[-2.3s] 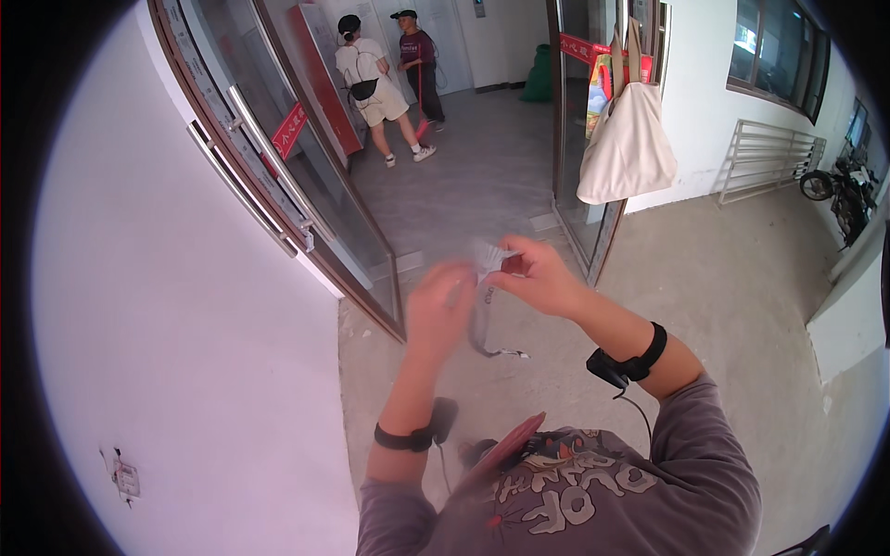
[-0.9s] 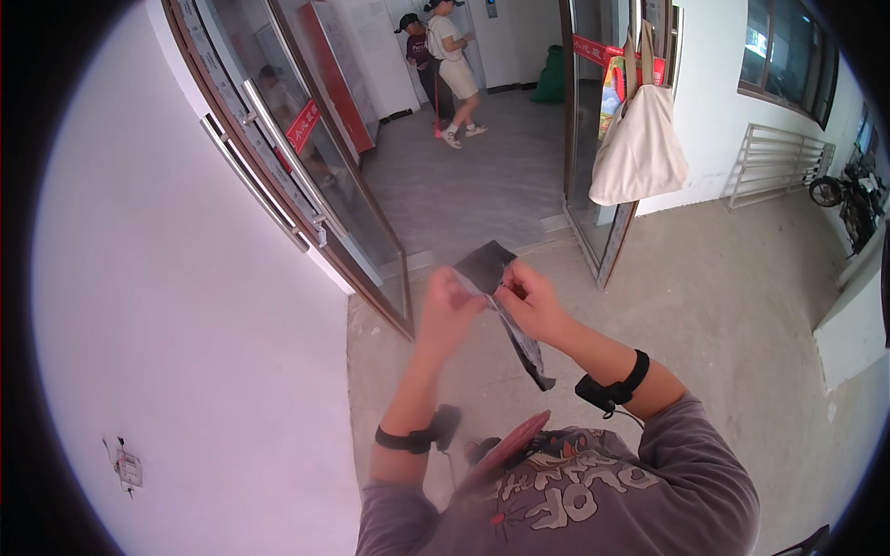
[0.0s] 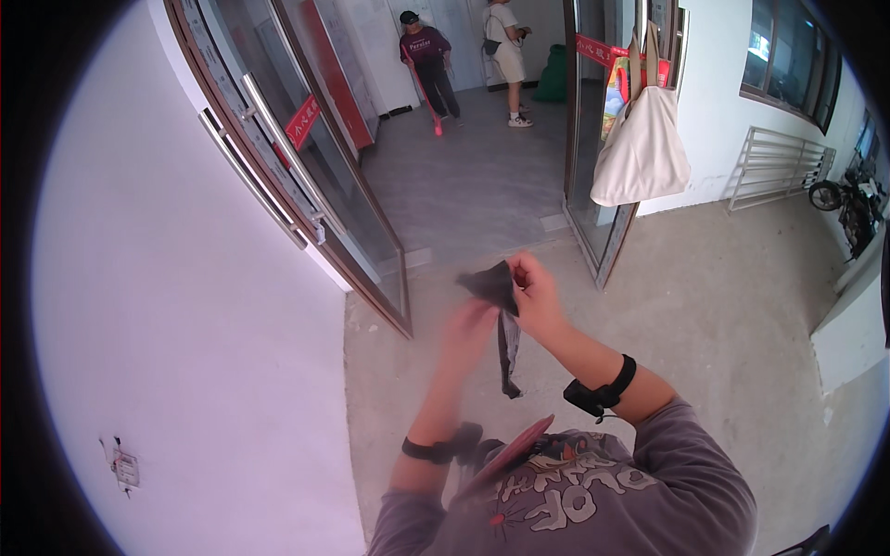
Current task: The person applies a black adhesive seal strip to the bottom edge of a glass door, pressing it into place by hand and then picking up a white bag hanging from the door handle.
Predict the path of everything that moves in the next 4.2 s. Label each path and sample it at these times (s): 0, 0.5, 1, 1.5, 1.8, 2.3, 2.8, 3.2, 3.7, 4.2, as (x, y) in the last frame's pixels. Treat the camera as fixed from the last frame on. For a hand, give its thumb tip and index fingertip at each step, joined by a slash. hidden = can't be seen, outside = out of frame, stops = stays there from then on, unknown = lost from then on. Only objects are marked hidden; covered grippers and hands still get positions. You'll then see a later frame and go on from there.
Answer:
torn gray and black plastic wrapper with label: (501, 299) (528, 305) (519, 308) (530, 349) (509, 368) (489, 351) (479, 282) (454, 268) (442, 268) (479, 303)
left hand: (489, 312)/(488, 304) (513, 330)/(513, 324) (508, 336)/(504, 323) (530, 362)/(535, 363) (515, 357)/(523, 357) (491, 345)/(498, 340) (473, 309)/(476, 253) (451, 292)/(444, 230) (412, 275)/(402, 250) (456, 350)/(455, 331)
right hand: (507, 274)/(509, 272) (535, 289)/(540, 286) (532, 292)/(537, 290) (548, 309)/(547, 326) (566, 326)/(565, 329) (520, 368)/(519, 370) (508, 305)/(505, 297) (496, 319)/(493, 306) (513, 303)/(513, 296) (524, 297)/(522, 295)

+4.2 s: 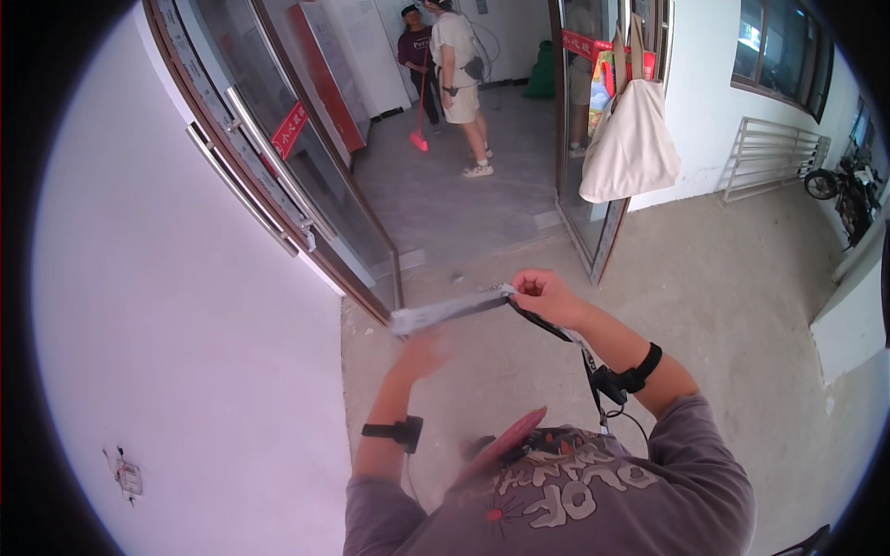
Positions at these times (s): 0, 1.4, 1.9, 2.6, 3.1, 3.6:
torn gray and black plastic wrapper with label: (466, 304) (434, 284) (445, 296) (474, 293) (514, 352) (498, 331)
left hand: (447, 351)/(446, 332) (456, 300)/(455, 285) (455, 316)/(452, 316) (479, 311)/(481, 307) (523, 352)/(528, 352) (507, 341)/(507, 341)
right hand: (511, 298)/(509, 296) (477, 298)/(477, 296) (482, 294)/(487, 292) (502, 278)/(504, 281) (523, 328)/(534, 338) (525, 339)/(523, 347)

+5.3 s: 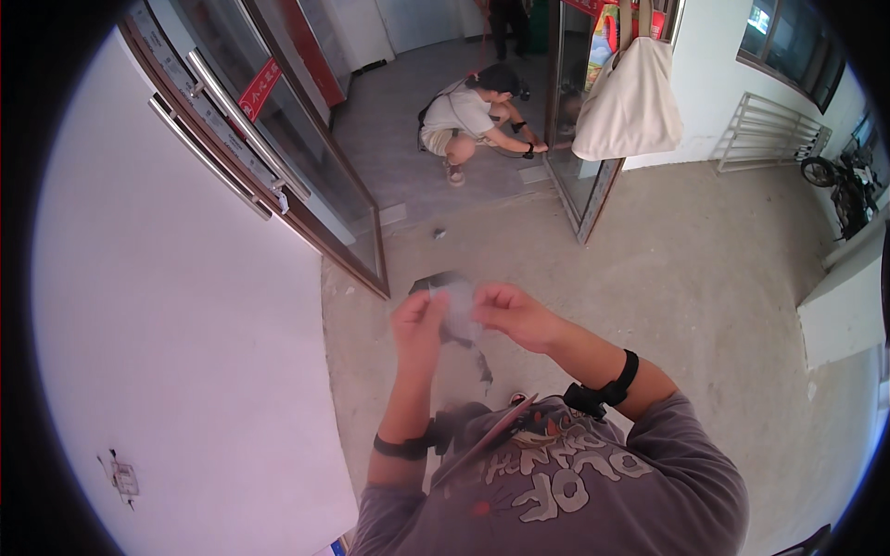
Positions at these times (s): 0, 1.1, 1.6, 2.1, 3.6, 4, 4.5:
torn gray and black plastic wrapper with label: (453, 306) (441, 320) (446, 310) (419, 251) (449, 262) (473, 255) (469, 257)
left hand: (444, 297)/(448, 297) (418, 314)/(426, 318) (429, 305)/(428, 298) (413, 267)/(393, 230) (436, 288)/(419, 256) (431, 283)/(413, 261) (454, 266)/(455, 250)
right hand: (474, 311)/(475, 313) (469, 297)/(461, 301) (475, 283)/(466, 286) (444, 306)/(452, 288) (460, 262)/(463, 260) (483, 243)/(483, 243) (477, 248)/(481, 242)

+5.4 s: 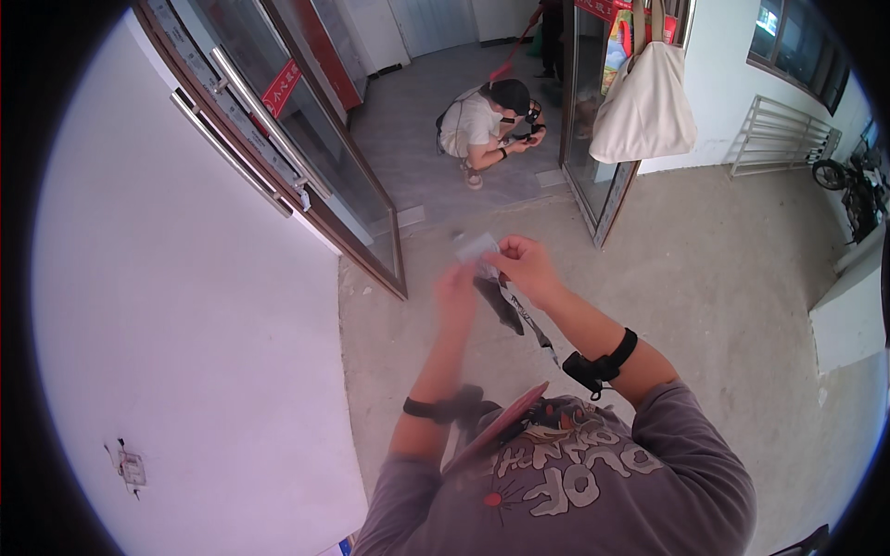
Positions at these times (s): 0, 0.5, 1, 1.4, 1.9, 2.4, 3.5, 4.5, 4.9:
torn gray and black plastic wrapper with label: (484, 267) (425, 259) (464, 250) (483, 255) (499, 253) (504, 290) (469, 289) (420, 273) (447, 264)
left hand: (471, 266)/(474, 258) (402, 247)/(411, 250) (448, 255)/(443, 231) (499, 303)/(484, 277) (498, 291)/(489, 274) (496, 291)/(490, 274) (472, 295)/(474, 284) (430, 276)/(426, 258) (459, 288)/(459, 269)
right hand: (492, 259)/(495, 256) (544, 229)/(535, 220) (461, 284)/(454, 272) (477, 239)/(480, 236) (499, 240)/(498, 228) (505, 253)/(496, 251) (520, 249)/(497, 262) (505, 293)/(498, 259) (495, 313)/(492, 295)

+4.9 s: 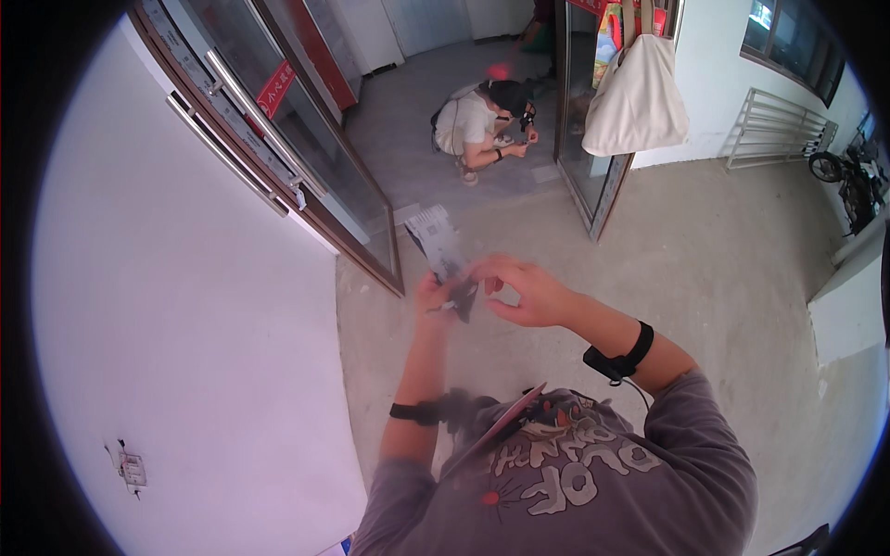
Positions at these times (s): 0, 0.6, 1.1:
torn gray and black plastic wrapper with label: (442, 257) (485, 275) (485, 274)
left hand: (455, 281)/(455, 262) (477, 297)/(487, 280) (473, 291)/(475, 284)
right hand: (490, 304)/(486, 285) (496, 252)/(505, 249) (501, 245)/(506, 244)

